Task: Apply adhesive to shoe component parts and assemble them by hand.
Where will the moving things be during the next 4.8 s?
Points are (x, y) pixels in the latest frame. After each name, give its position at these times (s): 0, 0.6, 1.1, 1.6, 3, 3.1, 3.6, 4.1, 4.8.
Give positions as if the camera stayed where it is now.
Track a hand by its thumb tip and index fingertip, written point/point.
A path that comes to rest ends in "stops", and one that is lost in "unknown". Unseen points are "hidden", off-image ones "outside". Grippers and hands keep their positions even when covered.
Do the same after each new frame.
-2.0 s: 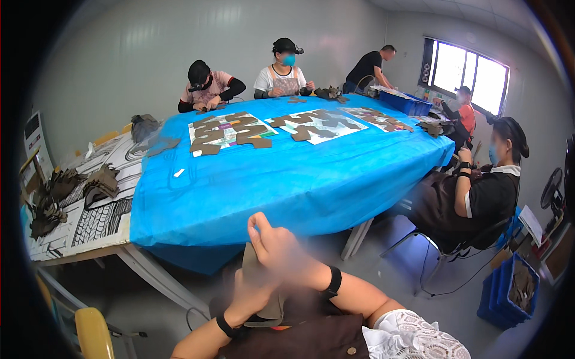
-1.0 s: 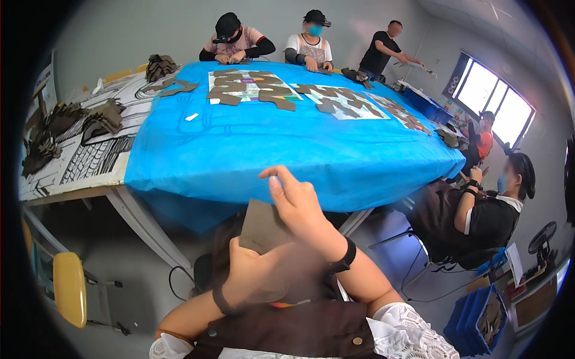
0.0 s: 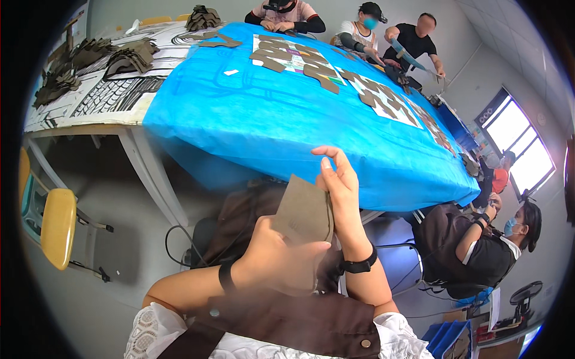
olive-brown shoe upper with white lining: (303, 224) (309, 228) (309, 230) (299, 219) (307, 238) (313, 240) (304, 237) (320, 253) (317, 250)
left hand: (324, 248)/(318, 224) (325, 252)/(321, 233) (323, 256)/(322, 232) (313, 233)/(315, 217) (319, 250)/(321, 239) (307, 235)/(318, 234) (273, 202)/(306, 217) (308, 224)/(317, 210) (305, 229)/(301, 220)
right hand: (321, 159)/(314, 152) (343, 164)/(333, 153) (349, 168)/(339, 159) (326, 217)/(326, 215) (330, 221)/(334, 237) (338, 212)/(334, 232) (337, 229)/(331, 221) (329, 223)/(332, 222) (319, 227)/(326, 229)

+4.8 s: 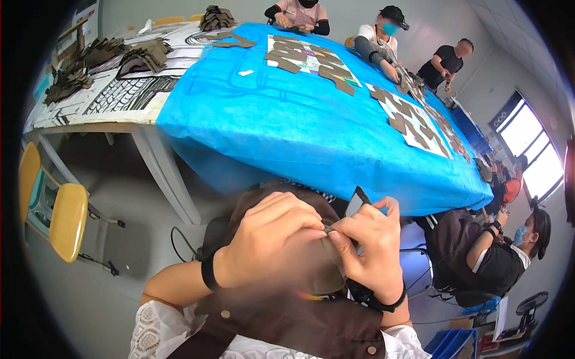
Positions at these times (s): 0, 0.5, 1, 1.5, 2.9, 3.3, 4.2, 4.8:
olive-brown shoe upper with white lining: (329, 256) (322, 258) (317, 264) (317, 262) (308, 260) (312, 264) (312, 256) (316, 272)
left hand: (318, 234)/(314, 225) (317, 241)/(312, 238) (311, 244)/(305, 243) (316, 245)/(316, 233) (317, 227)/(319, 225) (319, 235)/(299, 250) (330, 271)/(305, 256) (330, 261)/(300, 264)
right hand: (332, 232)/(339, 235) (326, 244)/(328, 242) (319, 250)/(323, 247) (318, 248)/(321, 246) (328, 225)/(319, 214) (318, 220)/(315, 220) (324, 231)/(327, 234) (324, 230)/(327, 237)

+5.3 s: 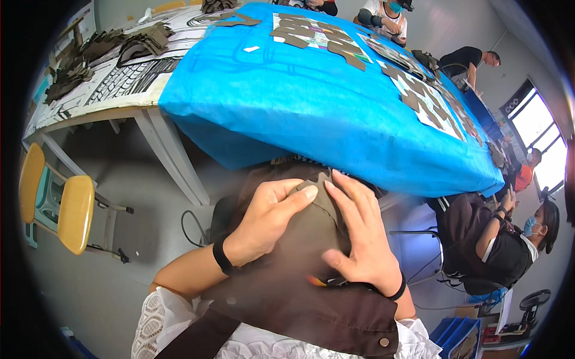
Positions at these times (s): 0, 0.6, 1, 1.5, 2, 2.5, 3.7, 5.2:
olive-brown shoe upper with white lining: (313, 229) (332, 225) (326, 227) (325, 234) (321, 239) (331, 248) (315, 231) (313, 253)
left hand: (310, 188)/(324, 199) (316, 192)/(315, 143) (325, 187)/(325, 182) (324, 196)/(326, 198) (323, 195)/(328, 204) (329, 204)/(332, 212) (307, 195)/(314, 197) (323, 218)/(320, 215)
right hand: (320, 245)/(332, 186) (353, 206)/(381, 218) (348, 211)/(364, 214) (336, 211)/(333, 194) (344, 217)/(337, 212) (341, 216)/(333, 200) (324, 230)/(341, 174) (333, 216)/(334, 216)

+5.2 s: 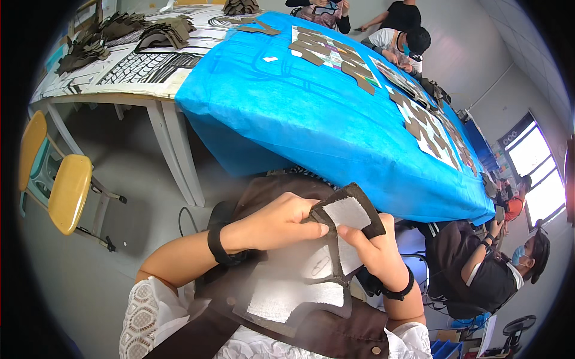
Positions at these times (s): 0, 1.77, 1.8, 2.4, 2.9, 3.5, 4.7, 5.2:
olive-brown shoe upper with white lining: (314, 262) (319, 278) (319, 278) (319, 275) (318, 270) (326, 276) (319, 275) (318, 267)
left hand: (327, 230)/(323, 228) (333, 243)/(328, 242) (333, 243)/(328, 243) (333, 245)/(334, 245) (332, 238)/(339, 239) (338, 243)/(347, 242) (329, 240)/(333, 237) (328, 231)/(316, 226)
right hand: (337, 230)/(337, 229) (341, 247)/(337, 239) (342, 249)/(336, 239) (342, 245)/(336, 241) (347, 233)/(339, 225) (354, 237)/(342, 218) (342, 239)/(336, 233) (342, 236)/(339, 234)

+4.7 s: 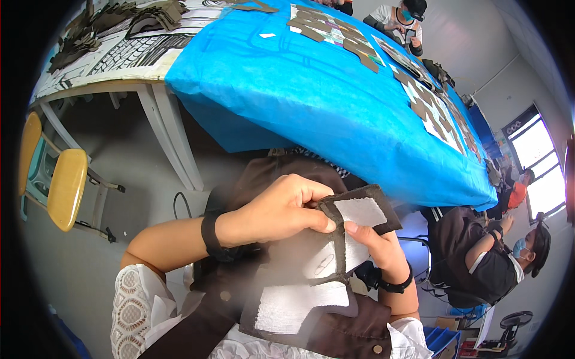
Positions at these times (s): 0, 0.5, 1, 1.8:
olive-brown shoe upper with white lining: (321, 265) (319, 256) (371, 187) (347, 184)
left hand: (332, 227)/(335, 224) (330, 216)/(317, 211) (314, 166)/(335, 155) (299, 215)/(304, 224)
right hand: (345, 225)/(339, 219) (346, 223)/(342, 219) (395, 180)/(403, 159) (368, 210)/(346, 189)

